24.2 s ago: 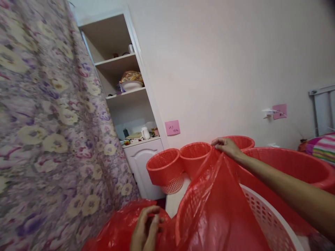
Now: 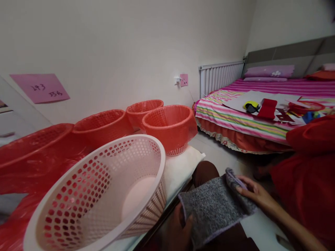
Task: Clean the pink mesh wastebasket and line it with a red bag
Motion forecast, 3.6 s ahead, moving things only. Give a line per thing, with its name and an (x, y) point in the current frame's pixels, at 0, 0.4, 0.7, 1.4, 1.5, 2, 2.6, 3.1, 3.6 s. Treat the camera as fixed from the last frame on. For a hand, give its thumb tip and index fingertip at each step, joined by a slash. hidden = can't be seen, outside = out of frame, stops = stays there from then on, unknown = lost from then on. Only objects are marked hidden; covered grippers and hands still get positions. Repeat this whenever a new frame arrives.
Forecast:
grey cleaning cloth: (216, 206) (214, 203) (214, 200) (223, 201) (226, 200) (216, 199) (211, 197) (213, 204) (212, 206)
right hand: (236, 188)/(231, 179) (221, 204)/(213, 188) (220, 207)/(213, 190) (227, 193)/(225, 189) (230, 192)/(229, 187) (223, 200)/(217, 183) (216, 218)/(207, 197) (217, 208)/(210, 194) (213, 211)/(208, 192)

